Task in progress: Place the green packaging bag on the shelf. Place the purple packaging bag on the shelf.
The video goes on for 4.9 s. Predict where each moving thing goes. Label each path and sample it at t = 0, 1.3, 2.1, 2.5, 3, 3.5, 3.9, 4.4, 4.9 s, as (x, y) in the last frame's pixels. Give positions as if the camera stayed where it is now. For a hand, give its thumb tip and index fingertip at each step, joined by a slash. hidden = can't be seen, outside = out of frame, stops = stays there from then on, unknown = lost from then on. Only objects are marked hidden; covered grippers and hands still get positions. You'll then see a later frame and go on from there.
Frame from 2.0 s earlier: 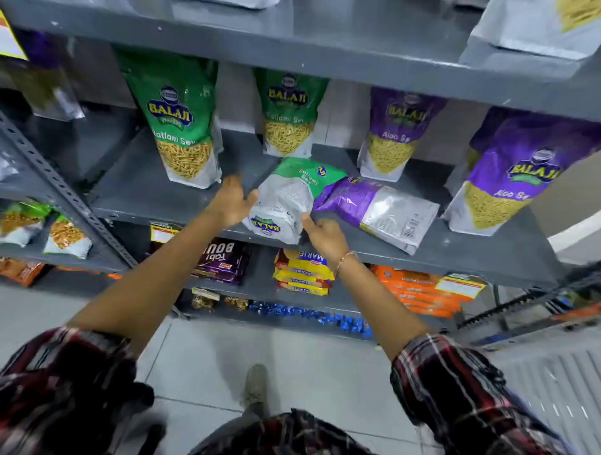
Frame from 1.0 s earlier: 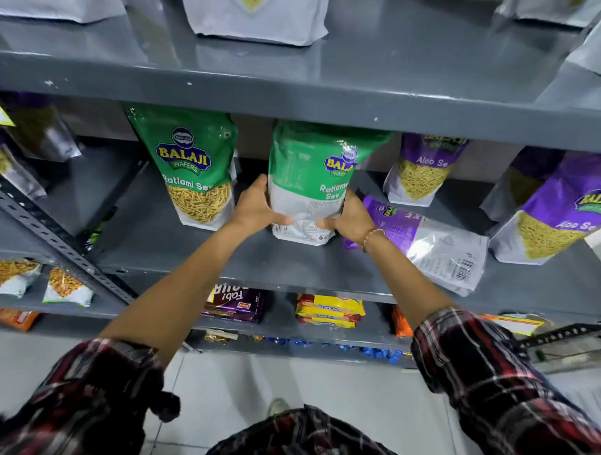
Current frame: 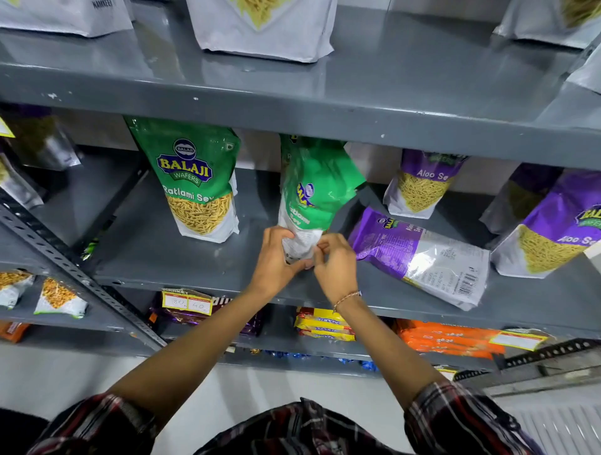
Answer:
purple Balaji Aloo Sev bag: (420, 255) (416, 254) (420, 238) (447, 211) (445, 211) (451, 215) (444, 212) (439, 208) (444, 241)
left hand: (312, 262)/(293, 238) (355, 284)/(357, 290) (403, 249)/(403, 265) (423, 210)/(414, 221) (412, 222)/(404, 222) (440, 266)/(427, 244) (407, 236)/(405, 227) (428, 264)/(404, 219) (428, 293)/(405, 251)
right hand: (319, 251)/(318, 248) (445, 232)/(450, 240) (461, 260)/(450, 249) (457, 247)/(474, 232) (451, 250)/(466, 236) (437, 278)/(446, 264) (438, 268)/(454, 263) (439, 262)/(449, 237) (442, 301)/(457, 277)

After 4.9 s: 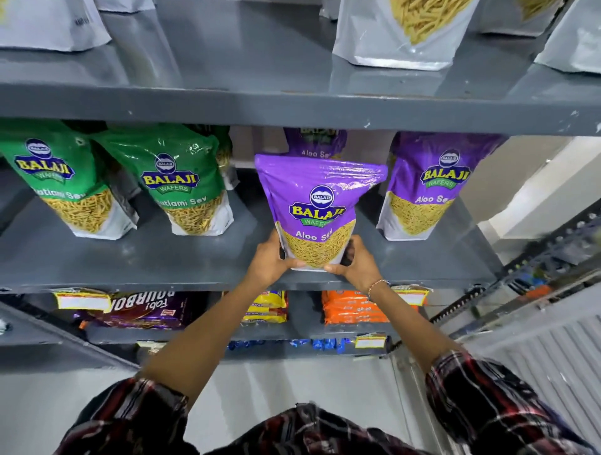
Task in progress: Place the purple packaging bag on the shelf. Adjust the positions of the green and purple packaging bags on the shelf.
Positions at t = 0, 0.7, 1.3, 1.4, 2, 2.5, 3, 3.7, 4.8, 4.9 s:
green Balaji Ratlami Sev bag: (175, 180) (175, 180) (175, 180) (175, 180) (175, 180) (175, 180) (175, 180) (173, 187) (166, 229) (156, 230)
purple Balaji Aloo Sev bag: (436, 183) (436, 183) (423, 181) (422, 183) (429, 214) (440, 214) (445, 240) stops
left hand: (306, 262)/(289, 226) (333, 282)/(327, 276) (399, 220)/(380, 209) (399, 223)/(383, 211) (411, 257)/(401, 241) (401, 272)/(391, 258) (188, 246)/(188, 252) (166, 226)/(158, 210) (165, 267)/(157, 248) (152, 268)/(145, 247)
right hand: (322, 268)/(340, 245) (385, 266)/(392, 259) (437, 226)/(440, 204) (439, 229)/(442, 208) (458, 265)/(459, 241) (470, 264)/(468, 261) (220, 270)/(218, 272) (200, 230)/(216, 207) (200, 267)/(228, 242) (198, 271)/(212, 260)

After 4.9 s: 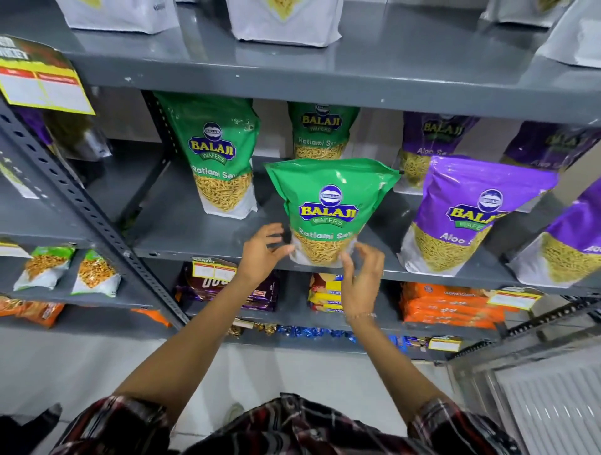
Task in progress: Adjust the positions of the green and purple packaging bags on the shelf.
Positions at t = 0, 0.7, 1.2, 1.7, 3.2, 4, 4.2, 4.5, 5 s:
green Balaji Ratlami Sev bag: (216, 156) (225, 158) (214, 180) (207, 187) (208, 185) (195, 187) stops
left hand: (294, 247)/(283, 228) (208, 197)/(202, 181) (192, 222)/(182, 205) (189, 237)/(173, 211) (202, 246)/(193, 218) (315, 270)/(291, 217) (320, 264)/(304, 229) (317, 258)/(305, 237) (317, 259)/(305, 237)
right hand: (344, 253)/(354, 244) (241, 198)/(249, 193) (232, 223)/(241, 218) (222, 224)/(247, 208) (214, 153)/(222, 127) (324, 175)/(329, 159) (325, 160)/(325, 151) (322, 151)/(326, 140) (369, 173)/(380, 159)

